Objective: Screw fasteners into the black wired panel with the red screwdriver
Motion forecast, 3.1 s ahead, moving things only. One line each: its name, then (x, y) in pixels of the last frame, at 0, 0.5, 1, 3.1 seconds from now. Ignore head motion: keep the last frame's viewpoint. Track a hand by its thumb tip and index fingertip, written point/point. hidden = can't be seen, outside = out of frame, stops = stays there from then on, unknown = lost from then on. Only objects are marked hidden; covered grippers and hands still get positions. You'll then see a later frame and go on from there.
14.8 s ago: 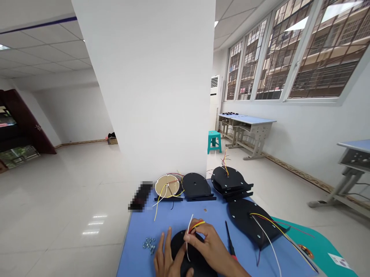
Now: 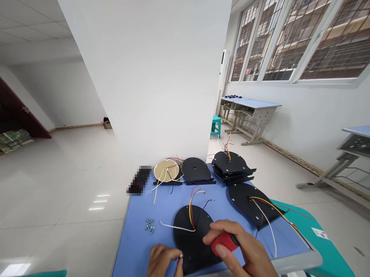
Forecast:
red screwdriver: (223, 243) (216, 250) (198, 253) (192, 263)
right hand: (218, 246)/(212, 229) (211, 254)/(204, 238) (197, 256)/(187, 252) (180, 265)/(182, 251)

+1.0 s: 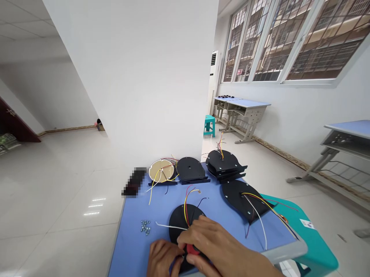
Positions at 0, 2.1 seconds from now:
red screwdriver: (191, 251) (186, 261)
right hand: (190, 254)/(180, 251) (174, 264)/(177, 250)

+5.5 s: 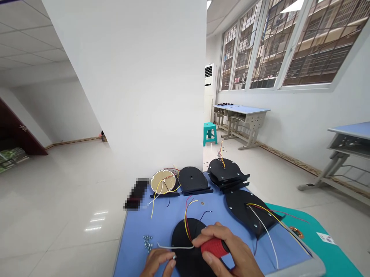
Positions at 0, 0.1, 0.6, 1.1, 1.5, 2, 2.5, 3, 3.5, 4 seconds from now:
red screwdriver: (214, 248) (212, 248) (184, 210) (183, 201) (181, 204) (180, 206) (180, 208) stops
right hand: (205, 252)/(202, 236) (204, 252)/(200, 240) (181, 209)/(179, 206) (179, 202)/(179, 197) (175, 203)/(174, 192) (172, 209)/(174, 204) (173, 215)/(172, 208) (174, 209)/(176, 205) (175, 207)/(178, 207) (181, 211)/(174, 206)

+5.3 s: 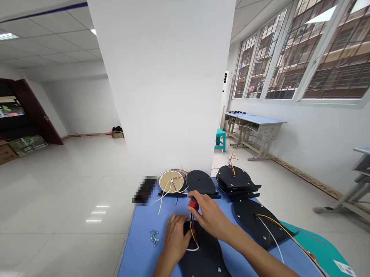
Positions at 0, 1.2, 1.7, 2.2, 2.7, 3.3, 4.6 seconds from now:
left hand: (189, 231)/(191, 218) (190, 231)/(195, 223) (192, 233)/(194, 221) (192, 234)/(194, 223) (192, 234)/(195, 223) (191, 234)/(195, 224) (153, 235)/(158, 232)
right hand: (191, 207)/(187, 200) (189, 203)/(191, 202) (192, 210)/(189, 210) (193, 210)/(189, 216) (186, 201)/(188, 199) (189, 208)/(187, 208) unknown

